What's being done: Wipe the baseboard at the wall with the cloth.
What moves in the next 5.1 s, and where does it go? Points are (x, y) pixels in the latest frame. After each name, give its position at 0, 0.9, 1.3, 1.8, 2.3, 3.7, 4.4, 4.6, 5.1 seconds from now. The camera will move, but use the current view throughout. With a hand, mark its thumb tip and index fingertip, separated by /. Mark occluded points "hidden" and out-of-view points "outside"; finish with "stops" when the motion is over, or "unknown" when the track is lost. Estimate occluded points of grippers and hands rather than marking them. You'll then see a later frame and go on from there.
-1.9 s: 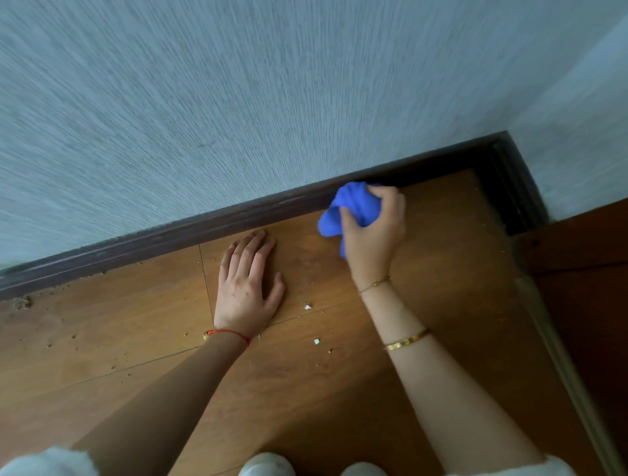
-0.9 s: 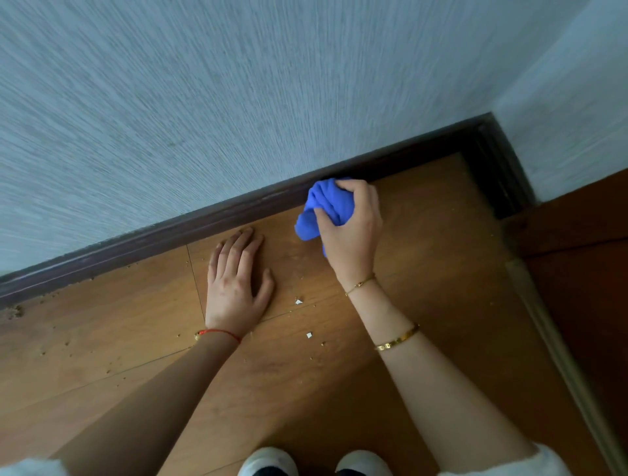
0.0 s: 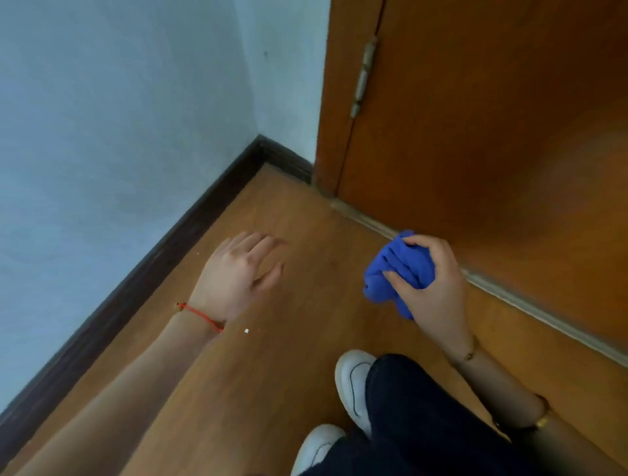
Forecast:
blue cloth: (400, 270) outside outside outside outside outside outside outside outside
left hand: (281, 260)/(280, 247) outside outside outside outside outside outside outside outside
right hand: (387, 272)/(403, 245) outside outside outside outside outside outside outside outside

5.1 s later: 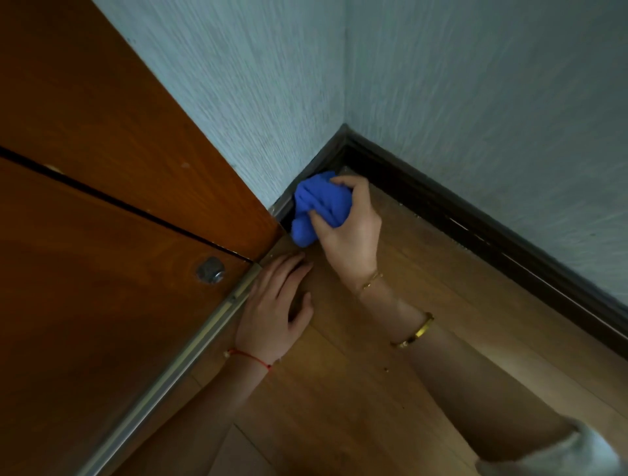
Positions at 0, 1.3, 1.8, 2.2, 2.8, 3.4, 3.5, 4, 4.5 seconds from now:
blue cloth: (322, 203) (325, 204) (352, 221) (456, 254) (433, 235) (433, 230) (467, 255) (472, 261) (467, 256)
left hand: (307, 293)/(306, 264) (307, 293)/(307, 263) (307, 294)/(306, 264) (344, 299)/(344, 266) stops
right hand: (319, 210)/(338, 185) (322, 211)/(339, 191) (340, 225)/(368, 206) (440, 251)/(488, 248) (426, 241)/(462, 238) (426, 232)/(459, 233) (457, 253)/(497, 257) (462, 260)/(499, 264) (456, 254)/(494, 260)

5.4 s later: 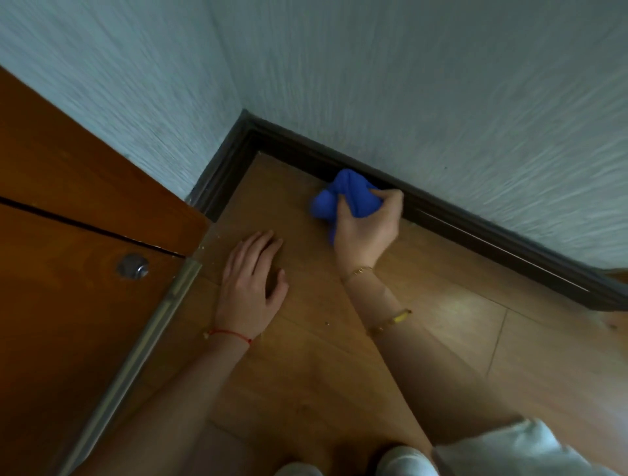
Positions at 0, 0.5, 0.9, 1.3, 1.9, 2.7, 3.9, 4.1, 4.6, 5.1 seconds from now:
blue cloth: (348, 196) (304, 176) (314, 180) (368, 203) (416, 230) (478, 286) (500, 270) (450, 245) (477, 259) (511, 276)
left hand: (281, 269)/(277, 242) (281, 269)/(276, 240) (281, 269)/(276, 240) (280, 268)/(276, 240) (281, 273)/(276, 244) (361, 275)/(359, 242) stops
right hand: (344, 199)/(370, 200) (305, 182)/(324, 180) (312, 183)/(335, 181) (361, 202)/(388, 205) (410, 226)/(441, 230) (464, 281)/(514, 283) (492, 267)/(524, 275) (443, 248)/(471, 249) (472, 263)/(503, 264) (509, 279)/(542, 282)

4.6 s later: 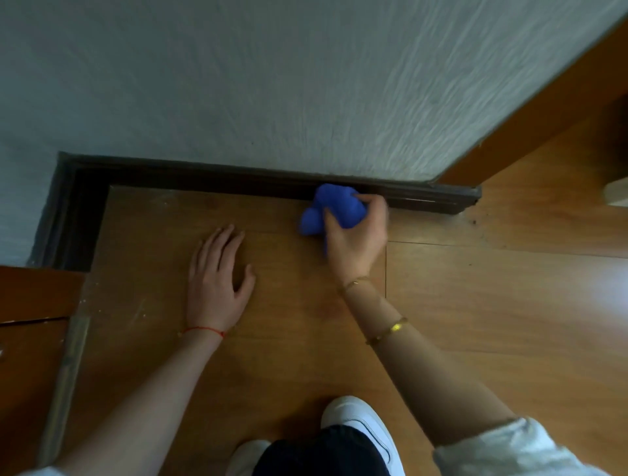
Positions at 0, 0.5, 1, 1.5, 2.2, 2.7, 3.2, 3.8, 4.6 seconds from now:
blue cloth: (335, 208) (369, 211) (389, 212) (400, 214) (429, 216) (415, 215) (396, 212) (377, 211) (291, 201)
left hand: (248, 263)/(238, 233) (247, 263)/(239, 233) (273, 260)/(265, 229) (279, 261)/(271, 231) (273, 263)/(264, 233) (274, 262)/(264, 232) (260, 263)/(248, 233) (241, 265)/(229, 235) (239, 264)/(227, 235)
right hand: (332, 213)/(356, 204) (368, 215)/(393, 207) (384, 214)/(411, 209) (398, 219)/(425, 211) (420, 218)/(448, 214) (408, 218)/(435, 213) (389, 214)/(415, 208) (371, 207)/(398, 208) (287, 203)/(310, 195)

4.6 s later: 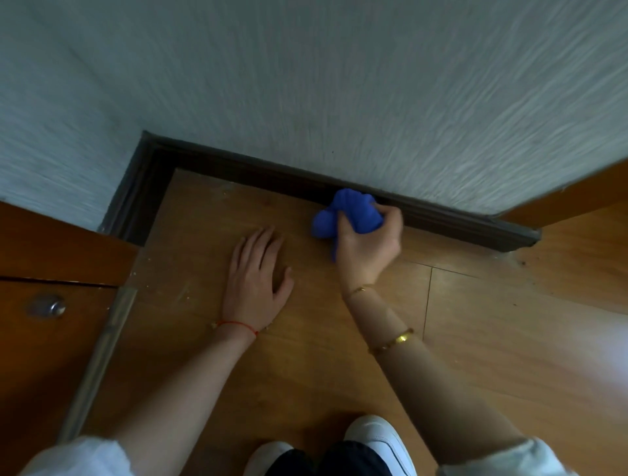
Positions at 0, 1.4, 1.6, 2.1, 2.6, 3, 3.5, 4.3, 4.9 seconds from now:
blue cloth: (350, 213) (440, 240) (451, 242) (458, 244) (336, 209) (268, 196) (265, 193) (348, 210) (420, 233)
left hand: (287, 266)/(278, 235) (324, 275)/(319, 244) (320, 281)/(315, 248) (298, 271)/(291, 241) (242, 267)/(232, 237) (239, 267)/(229, 237) (240, 267)/(228, 236) (240, 267)/(230, 238) (288, 268)/(281, 238)
right hand: (346, 215)/(370, 211) (435, 241)/(462, 238) (445, 243)/(471, 241) (451, 243)/(480, 244) (331, 212)/(353, 207) (266, 199)/(284, 190) (263, 197)/(283, 189) (341, 211)/(366, 205) (416, 233)/(442, 230)

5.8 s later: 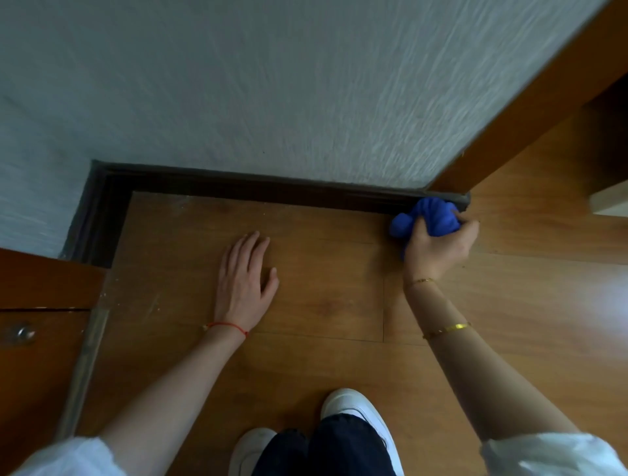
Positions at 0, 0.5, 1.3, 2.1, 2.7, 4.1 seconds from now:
blue cloth: (428, 218) (413, 217) (239, 201) (195, 197) (301, 206) (381, 256)
left hand: (272, 267)/(264, 241) (248, 269)/(236, 245) (204, 275)/(190, 249) (206, 275)/(191, 249) (206, 275)/(193, 250) (237, 279)/(239, 263)
right hand: (421, 219)/(447, 217) (410, 216)/(435, 214) (235, 204)/(252, 196) (195, 200)/(210, 189) (297, 208)/(314, 199) (373, 263)/(391, 235)

